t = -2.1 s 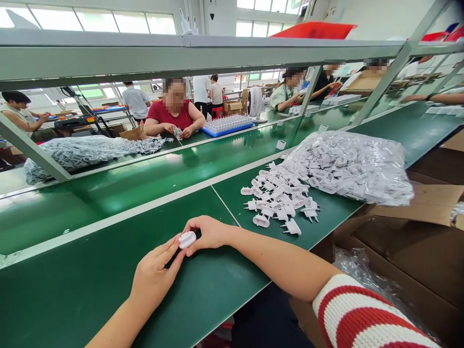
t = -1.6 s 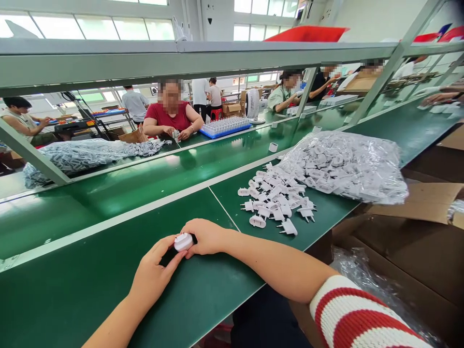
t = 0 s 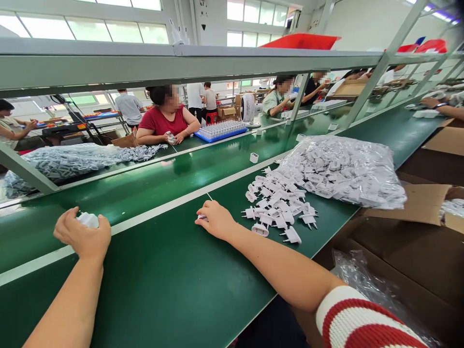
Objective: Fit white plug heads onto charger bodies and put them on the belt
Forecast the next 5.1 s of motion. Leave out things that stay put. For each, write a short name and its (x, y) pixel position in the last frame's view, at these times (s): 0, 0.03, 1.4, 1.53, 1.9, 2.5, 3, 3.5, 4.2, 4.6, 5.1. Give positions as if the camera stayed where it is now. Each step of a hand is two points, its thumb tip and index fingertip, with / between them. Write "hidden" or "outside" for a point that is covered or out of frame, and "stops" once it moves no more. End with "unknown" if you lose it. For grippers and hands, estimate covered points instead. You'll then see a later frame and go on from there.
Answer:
white charger with plug head: (88, 220) (89, 221) (32, 245) (32, 245) (32, 245) hidden hidden hidden hidden hidden hidden
white charger body: (254, 158) (254, 158) (254, 158) (254, 158) (254, 158) (254, 158) (220, 169) (203, 188) (187, 270) (171, 262) (170, 262)
white plug head: (202, 218) (201, 219) (196, 219) (198, 222) (200, 222) (206, 220) (202, 225) (203, 227) (191, 231) (157, 257) (141, 269)
left hand: (106, 214)/(82, 209) (107, 214)/(87, 207) (137, 219)/(131, 224) (137, 219)/(131, 224) (135, 219)/(129, 224) (166, 194)/(160, 198) (222, 175)/(209, 173) (195, 192)/(188, 190) (196, 268)/(193, 251) (187, 260)/(187, 251) (187, 260)/(187, 251)
right hand: (196, 220)/(197, 217) (196, 221)/(197, 218) (201, 224)/(200, 224) (199, 225)/(198, 222) (192, 231)/(190, 221) (192, 227)/(187, 216) (188, 238)/(189, 236) (187, 236)/(188, 232) (188, 225)/(190, 222) (182, 234)/(186, 231) (178, 237)/(183, 231)

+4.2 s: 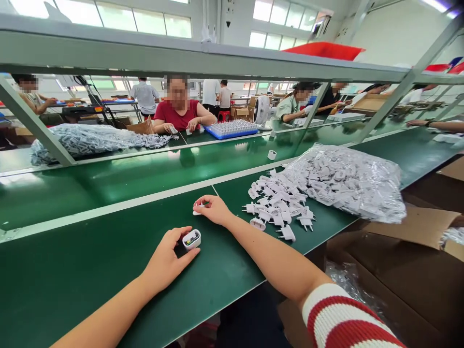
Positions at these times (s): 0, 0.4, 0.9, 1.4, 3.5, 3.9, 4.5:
white charger body: (191, 240) (170, 235) (169, 235) (168, 240) (126, 184) (108, 192) (65, 210)
white plug head: (198, 210) (169, 222) (158, 226) (157, 236) (120, 182) (117, 182) (111, 182)
white plug head: hidden hidden hidden hidden (226, 201) (211, 196) (212, 205)
left hand: (196, 246)/(195, 232) (189, 238)/(189, 231) (189, 238)/(189, 231) (189, 239)/(188, 235) (135, 188)/(108, 178) (147, 190)/(131, 173) (209, 172)/(199, 167)
right hand: (193, 208)/(195, 207) (187, 213)/(190, 213) (185, 214)/(189, 212) (182, 230)/(180, 226) (225, 196)/(227, 195) (216, 199)/(207, 191) (208, 205)/(211, 206)

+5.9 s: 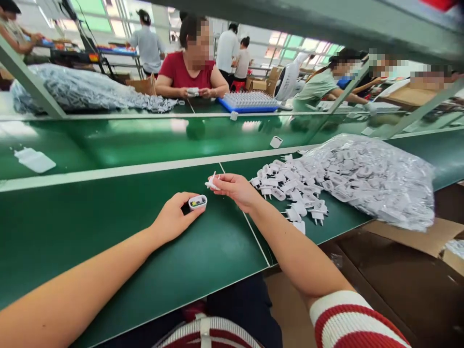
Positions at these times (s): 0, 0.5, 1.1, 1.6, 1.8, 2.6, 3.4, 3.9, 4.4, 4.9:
white charger body: (197, 202) (191, 204) (186, 208) (186, 208) (186, 207) (184, 208) (175, 162) (144, 157) (116, 152) (116, 152)
white plug head: (212, 183) (194, 194) (182, 203) (184, 204) (182, 204) (181, 204) (174, 156) (141, 150) (110, 145) (110, 145)
white charger body: (276, 142) (276, 142) (276, 142) (276, 142) (276, 142) (276, 142) (276, 142) (276, 142) (206, 148) (194, 200)
white plug head: hidden hidden hidden hidden hidden hidden (256, 181) (248, 166) (235, 162) (208, 191)
left hand: (204, 208)/(201, 200) (205, 209)/(202, 202) (204, 209)/(199, 207) (205, 209)/(201, 205) (205, 209)/(202, 205) (204, 209)/(202, 206) (182, 167)/(177, 162) (165, 140)/(142, 128) (205, 154)/(202, 148) (203, 207)/(197, 197)
right hand: (211, 180)/(209, 183) (206, 189)/(212, 185) (197, 199)/(193, 195) (198, 201)/(193, 201) (200, 199)/(193, 200) (199, 199)/(192, 201) (253, 184)/(257, 176) (251, 170)/(251, 156) (233, 163)/(228, 158) (208, 191)/(205, 183)

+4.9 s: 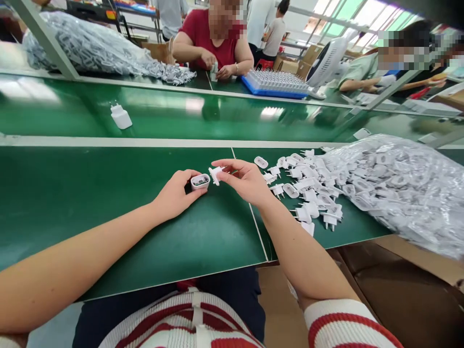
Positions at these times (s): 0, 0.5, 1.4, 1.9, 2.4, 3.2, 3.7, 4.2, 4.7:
white charger body: (199, 182) (193, 189) (185, 190) (177, 189) (174, 190) (169, 190) (177, 190) (193, 183) (201, 182)
white plug head: (216, 175) (154, 190) (143, 189) (137, 187) (137, 188) (140, 188) (143, 187) (189, 173) (202, 174)
left hand: (208, 191)/(203, 179) (210, 194)/(206, 189) (209, 194)/(204, 191) (208, 193)/(204, 192) (207, 193)/(201, 193) (207, 193)/(203, 192) (209, 193)/(205, 188) (209, 192)/(207, 186) (207, 190)/(206, 180)
right hand: (215, 175)/(213, 166) (207, 180)/(198, 176) (207, 180)/(198, 182) (206, 180)/(197, 181) (207, 180)/(198, 181) (207, 181)/(200, 183) (206, 181)/(197, 179) (210, 186)/(211, 181) (244, 194)/(256, 162)

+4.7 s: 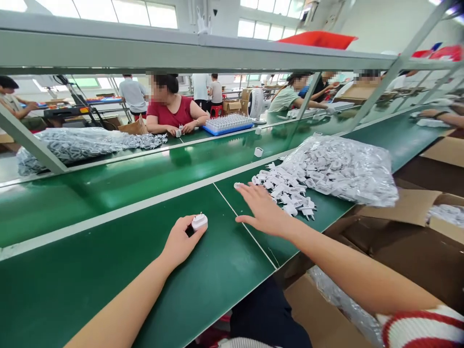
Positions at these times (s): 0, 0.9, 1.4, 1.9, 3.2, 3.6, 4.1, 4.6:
white charger body: (199, 224) (211, 224) (171, 202) (145, 187) (104, 201) stops
white plug head: (199, 219) (212, 220) (165, 196) (138, 183) (100, 196) stops
white charger body: (258, 152) (258, 152) (258, 152) (258, 152) (258, 152) (258, 152) (258, 152) (203, 188)
white plug head: hidden hidden (230, 183) (218, 192) (201, 221) (209, 214) (212, 212) (217, 195)
right hand: (236, 220)/(235, 191) (233, 193)/(237, 182) (231, 193)/(228, 183) (218, 198)/(214, 188) (204, 218)/(201, 217) (211, 210)/(206, 213) (216, 214)/(209, 211) (216, 197)/(214, 192)

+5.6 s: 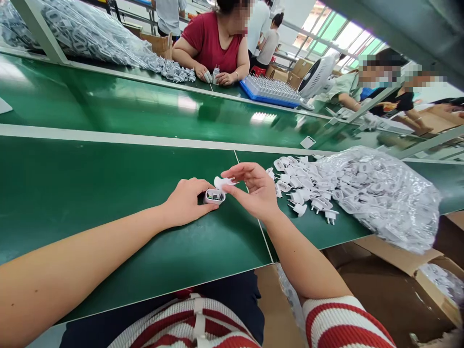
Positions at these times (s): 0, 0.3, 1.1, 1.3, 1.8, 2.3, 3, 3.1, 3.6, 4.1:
white charger body: (214, 196) (213, 199) (207, 199) (208, 199) (207, 199) (207, 201) (203, 201) (205, 200) (226, 179) (163, 111)
white plug head: (223, 183) (215, 192) (209, 194) (210, 195) (210, 194) (208, 198) (205, 196) (207, 194) (224, 165) (158, 101)
left hand: (218, 206)/(216, 197) (219, 206)/(216, 199) (219, 206)/(216, 199) (219, 207)/(215, 201) (220, 206)/(216, 200) (219, 204)/(214, 202) (217, 202)/(215, 203) (216, 202)/(214, 203) (214, 181)/(208, 168) (163, 116)/(144, 117)
right hand: (222, 187)/(228, 173) (219, 192)/(212, 186) (219, 194)/(211, 186) (220, 193)/(211, 189) (221, 191)/(212, 190) (223, 191)/(212, 186) (209, 195)/(209, 193) (209, 196)/(209, 193) (249, 168)/(265, 154) (257, 164)/(260, 157)

